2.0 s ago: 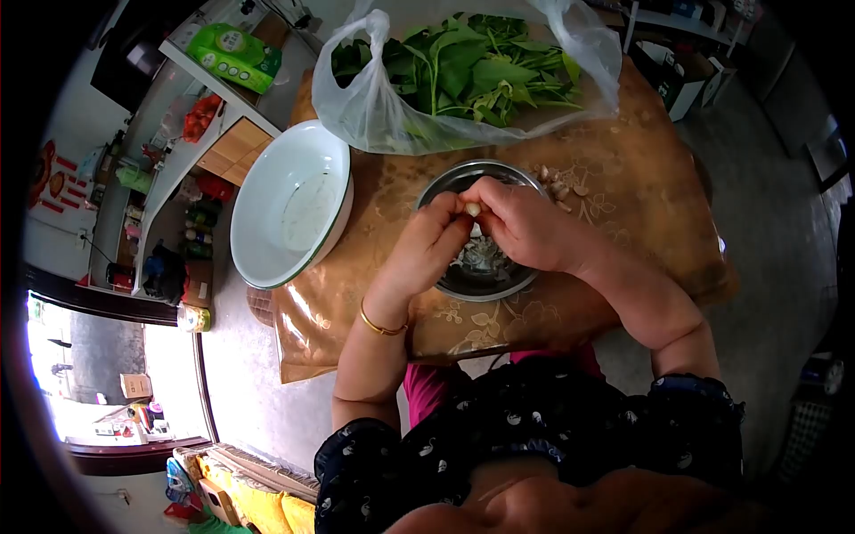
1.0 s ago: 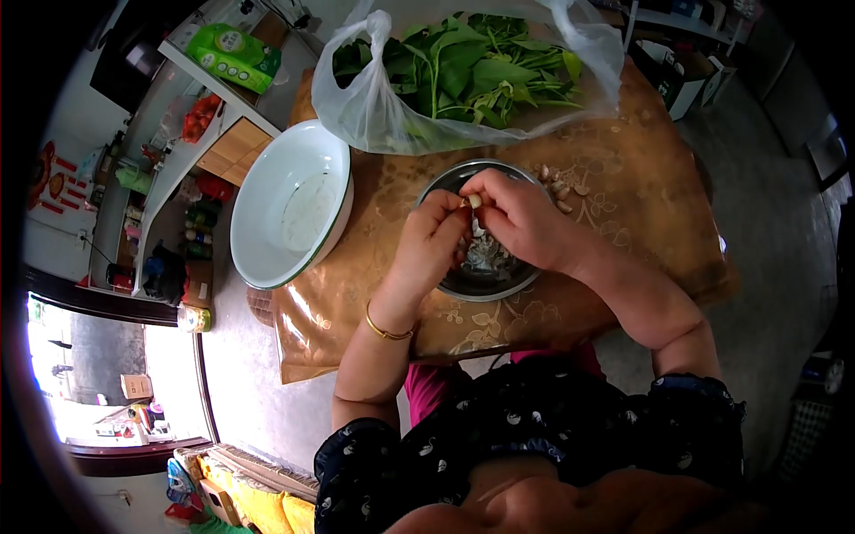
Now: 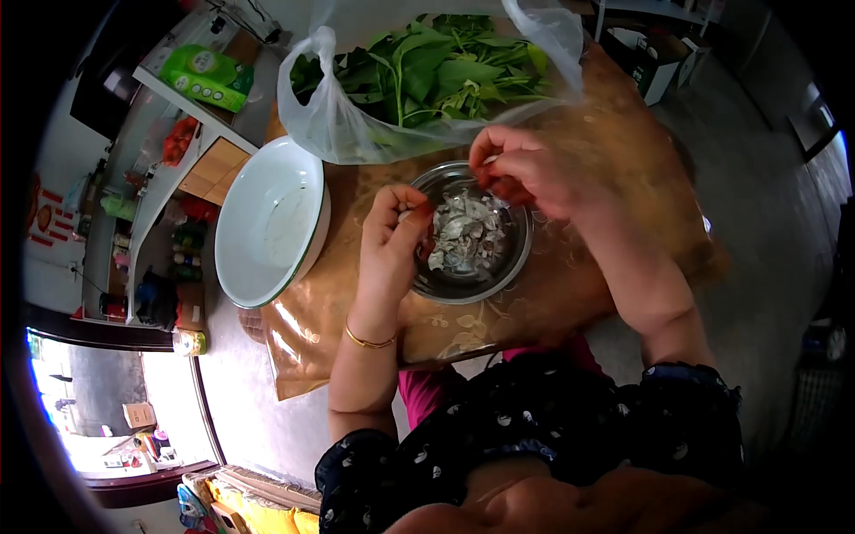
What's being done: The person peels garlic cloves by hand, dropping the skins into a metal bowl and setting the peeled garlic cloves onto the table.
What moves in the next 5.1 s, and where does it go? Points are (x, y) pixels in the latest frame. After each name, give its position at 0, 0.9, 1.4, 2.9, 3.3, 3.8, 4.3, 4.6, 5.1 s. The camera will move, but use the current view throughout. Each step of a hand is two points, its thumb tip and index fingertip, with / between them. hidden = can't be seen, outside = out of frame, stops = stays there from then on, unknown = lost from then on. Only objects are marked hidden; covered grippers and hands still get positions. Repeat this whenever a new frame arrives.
garlic clove with papery skin: hidden (433, 208) (441, 202) (434, 199) (427, 196) (434, 200) (453, 208) stops
left hand: (425, 211)/(422, 200) (443, 225)/(437, 190) (446, 223)/(445, 186) (432, 213)/(435, 179) (430, 206)/(431, 180) (434, 213)/(433, 188) (441, 221)/(453, 190) (448, 226)/(460, 194) (447, 226)/(459, 194)
right hand: (489, 168)/(477, 171) (483, 188)/(474, 177) (463, 200)/(454, 183) (465, 194)/(455, 188) (468, 186)/(456, 184) (462, 198)/(452, 191) (466, 203)/(457, 196) (470, 203)/(459, 199) (471, 209)/(456, 201)

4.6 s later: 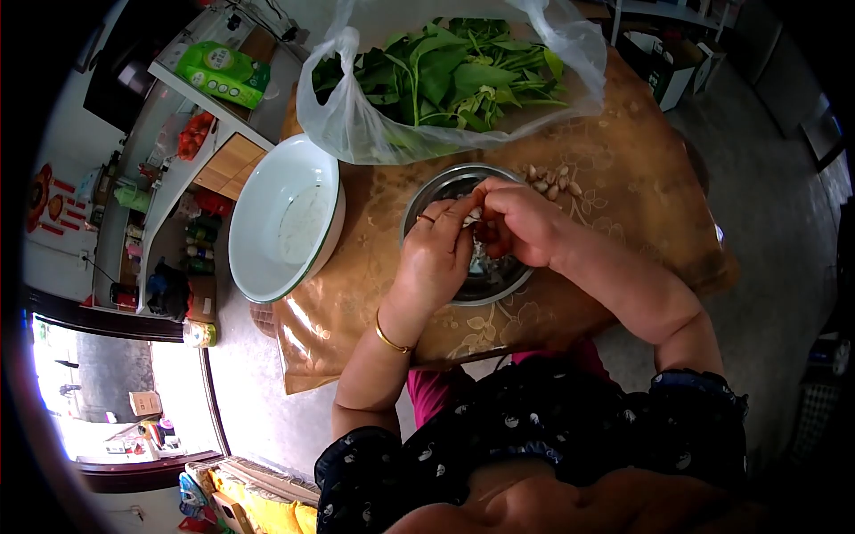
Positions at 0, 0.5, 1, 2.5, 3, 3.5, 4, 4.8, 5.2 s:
garlic clove with papery skin: (473, 215) (469, 216) (455, 199) (457, 217) (462, 220) (450, 202) (448, 199) (455, 210) (467, 216)
left hand: (461, 229)/(474, 197) (460, 228)/(473, 198) (451, 213)/(455, 187) (453, 230)/(464, 201) (460, 231)/(470, 204) (452, 217)/(454, 184) (445, 213)/(445, 187) (450, 216)/(449, 201) (450, 223)/(453, 212)
right hand: (483, 206)/(473, 202) (484, 212)/(469, 204) (486, 210)/(469, 195) (479, 207)/(467, 206) (479, 208)/(466, 204) (482, 201)/(473, 196) (484, 188)/(475, 188) (462, 222)/(461, 209) (468, 229)/(462, 217)

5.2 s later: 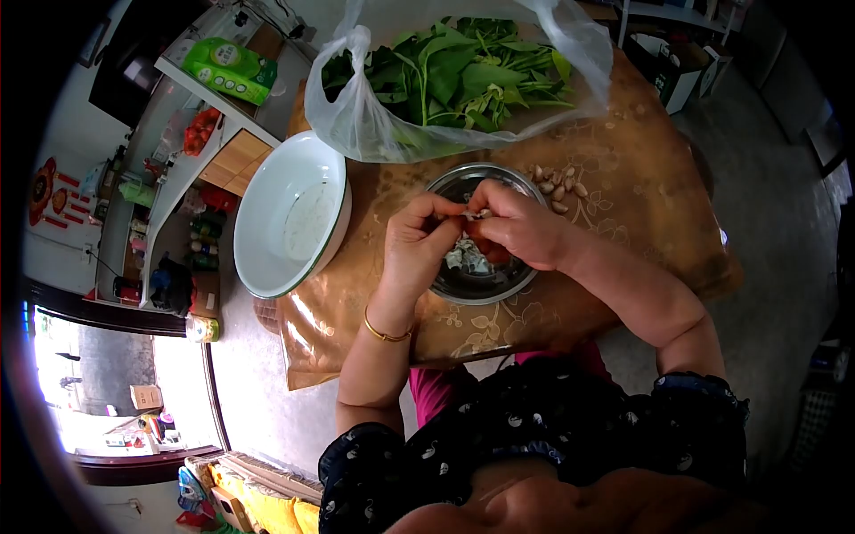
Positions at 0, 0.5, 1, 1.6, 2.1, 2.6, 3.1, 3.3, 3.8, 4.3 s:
small garlic clove: hidden hidden hidden (452, 215) (454, 208) (465, 203) (461, 204) (466, 207) (474, 198) (471, 187)
left hand: (457, 222)/(460, 211) (460, 225)/(464, 216) (449, 213)/(452, 202) (439, 209)/(453, 197) (445, 206)/(450, 194) (458, 207)/(460, 213) (453, 212)/(471, 230) (455, 212)/(470, 237) (445, 218)/(461, 240) (451, 224)/(447, 208)
right hand: (474, 228)/(469, 216) (481, 229)/(470, 218) (482, 215)/(467, 207) (547, 162)/(535, 162) (528, 164)/(526, 159) (473, 216)/(465, 195) (470, 217)/(457, 201) (463, 223)/(459, 209) (483, 187)/(469, 199) (481, 180)/(468, 178)

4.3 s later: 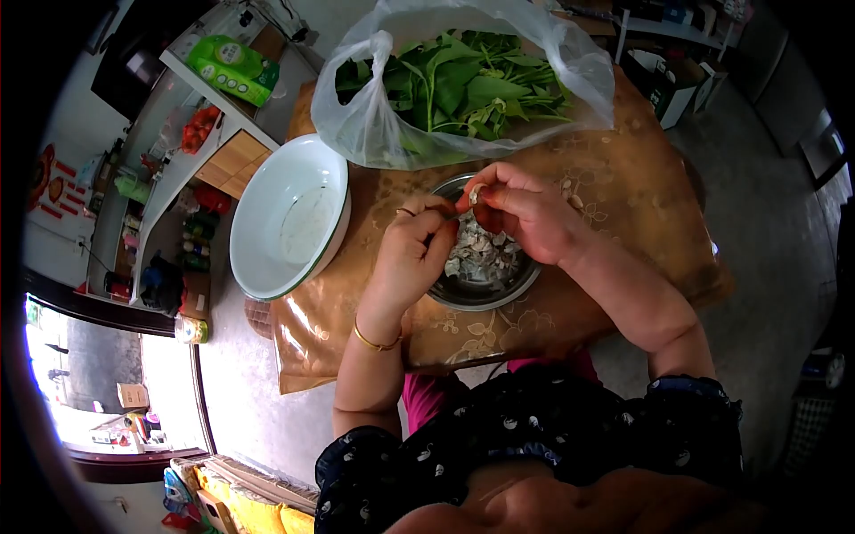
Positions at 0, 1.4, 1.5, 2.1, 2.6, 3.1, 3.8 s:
small garlic clove: (474, 195) (468, 200) (467, 201) (465, 211) (462, 219) (460, 226) (465, 211)
left hand: (453, 231)/(450, 215) (432, 211)/(449, 200) (435, 208)/(452, 198) (456, 220)/(457, 212) (455, 230)/(458, 223) (451, 234)/(458, 226) (449, 216)/(459, 218)
right hand: (485, 189)/(472, 187) (481, 196)/(474, 199) (482, 195)/(473, 200) (473, 215)/(468, 207) (472, 229)/(471, 216) (468, 231)/(470, 221) (477, 205)/(465, 202)

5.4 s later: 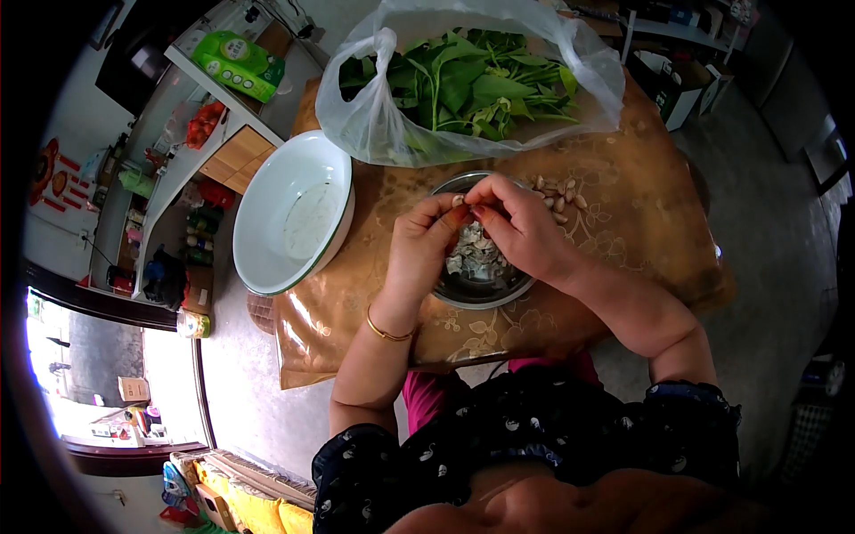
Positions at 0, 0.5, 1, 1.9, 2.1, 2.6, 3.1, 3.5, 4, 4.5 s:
small garlic clove: (458, 200) (462, 207) (465, 210) (471, 212) (469, 209) (454, 205) (457, 205) (468, 210) (475, 215) (476, 217)
left hand: (459, 209)/(468, 202) (460, 214)/(467, 192) (464, 219)/(467, 195) (467, 225)/(481, 205) (467, 219)/(477, 205) (447, 205)/(459, 202) (455, 209)/(463, 203) (467, 218)/(472, 211) (472, 223)/(473, 222) (473, 226)/(474, 223)
right hand: (478, 208)/(475, 201) (478, 212)/(473, 205) (477, 213)/(478, 210) (483, 220)/(483, 215) (484, 219)/(485, 213) (483, 230)/(480, 223) (484, 226)/(490, 219) (485, 213)/(486, 205) (486, 214)/(487, 204) (487, 220)/(494, 210)

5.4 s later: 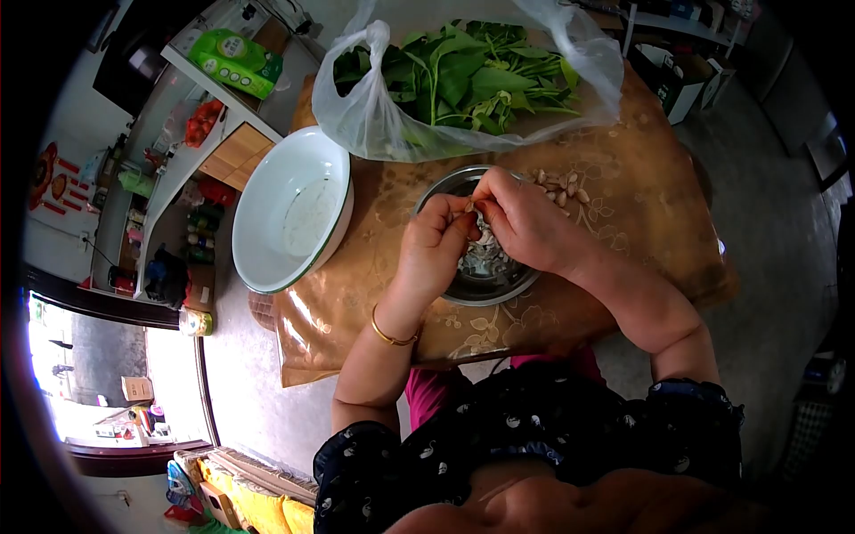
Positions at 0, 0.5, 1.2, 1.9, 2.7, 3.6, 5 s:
small garlic clove: (470, 206) (474, 206) (441, 190) (461, 200) (463, 202) (466, 204) (455, 203)
left hand: (468, 216)/(472, 212) (470, 216)/(475, 211) (439, 195)/(449, 189) (455, 211)/(461, 200) (459, 210)/(462, 202) (462, 219)/(471, 206) (452, 217)/(458, 200)
right hand: (485, 204)/(483, 195) (486, 206)/(487, 198) (479, 222)/(478, 215) (488, 214)/(483, 203) (485, 209)/(481, 201) (483, 217)/(480, 210) (491, 223)/(489, 217)

